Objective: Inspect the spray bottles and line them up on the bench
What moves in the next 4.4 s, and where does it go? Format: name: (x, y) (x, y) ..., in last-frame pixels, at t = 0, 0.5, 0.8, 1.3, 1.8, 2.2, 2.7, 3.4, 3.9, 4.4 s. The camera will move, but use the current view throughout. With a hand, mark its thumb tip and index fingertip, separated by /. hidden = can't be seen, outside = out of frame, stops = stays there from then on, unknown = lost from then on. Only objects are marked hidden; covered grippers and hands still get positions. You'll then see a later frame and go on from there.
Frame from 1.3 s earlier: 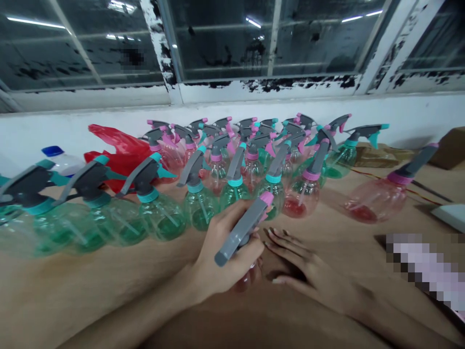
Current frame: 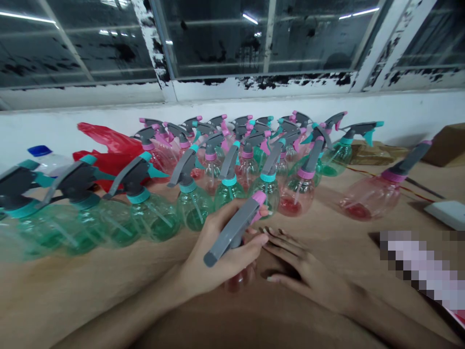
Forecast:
left hand: (263, 238)/(260, 215) (245, 239)/(263, 227) (243, 238)/(255, 237) (240, 237)/(257, 229) (242, 236)/(258, 224) (248, 234)/(261, 216) (243, 234)/(256, 232) (240, 233)/(258, 228) (246, 228)/(251, 223) (247, 229)/(255, 217)

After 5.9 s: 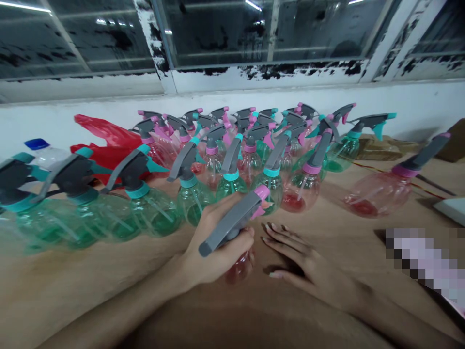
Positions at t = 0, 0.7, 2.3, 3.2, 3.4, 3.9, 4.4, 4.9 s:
pink spray bottle with grey trigger head: (238, 244) (238, 242) (237, 243) (250, 248) (280, 251) (372, 231) (351, 198) (343, 184)
left hand: (248, 229)/(253, 230) (248, 226)/(258, 221) (244, 225)/(245, 229) (260, 229)/(266, 230) (291, 233)/(299, 226) (402, 211)/(408, 197) (335, 230)/(332, 203) (323, 235)/(336, 222)
right hand: (278, 274)/(265, 239) (277, 274)/(265, 239) (277, 274)/(264, 240) (280, 284)/(268, 234) (292, 291)/(276, 237) (349, 265)/(344, 221) (355, 217)/(358, 187) (350, 194)/(356, 182)

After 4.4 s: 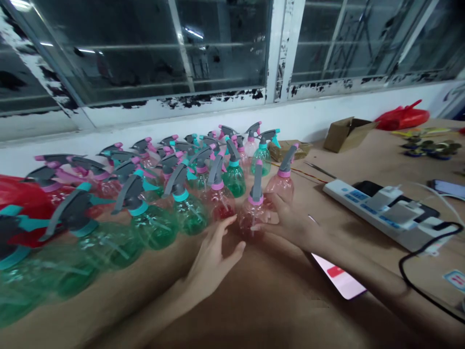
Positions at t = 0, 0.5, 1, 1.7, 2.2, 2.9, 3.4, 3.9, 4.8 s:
pink spray bottle with grey trigger head: (255, 208) (254, 196) stops
pink spray bottle with grey trigger head: (281, 182) (281, 182) (281, 182) (281, 185) (288, 184) (179, 278) (121, 311) (120, 301) (119, 298)
left hand: (239, 243)/(236, 219) (239, 248)/(247, 232) (243, 241)/(251, 226) (258, 233)/(264, 218) (260, 235)/(267, 224) (190, 269)/(187, 230) (122, 290)/(137, 264) (126, 277)/(137, 264) (122, 278)/(132, 273)
right hand: (255, 226)/(257, 199) (256, 204)/(261, 193) (251, 197)/(258, 187) (281, 182)/(285, 174) (288, 178)/(289, 172) (167, 298)/(184, 280) outside/(129, 304) (190, 299)/(187, 267) (206, 284)/(197, 264)

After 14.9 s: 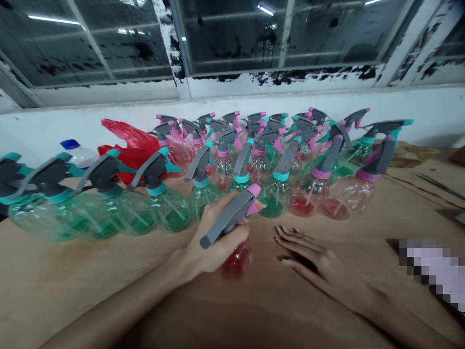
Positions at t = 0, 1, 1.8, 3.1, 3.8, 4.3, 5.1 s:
pink spray bottle with grey trigger head: (234, 238) (243, 239) (394, 242) (425, 188) hidden hidden hidden
green spray bottle with grey trigger head: (23, 207) (23, 207) (23, 207) (23, 207) (23, 207) (37, 220) (23, 292)
left hand: (245, 226)/(251, 221) (252, 221)/(253, 220) (427, 235)/(400, 190) (286, 243)/(293, 236) (20, 245)/(24, 244) (34, 222)/(26, 213) (52, 310)/(16, 292)
right hand: (290, 263)/(277, 239) (287, 267)/(276, 236) (348, 267)/(349, 226) (361, 260)/(356, 227) (98, 285)/(79, 261) (48, 270)/(16, 256) (53, 322)/(59, 257)

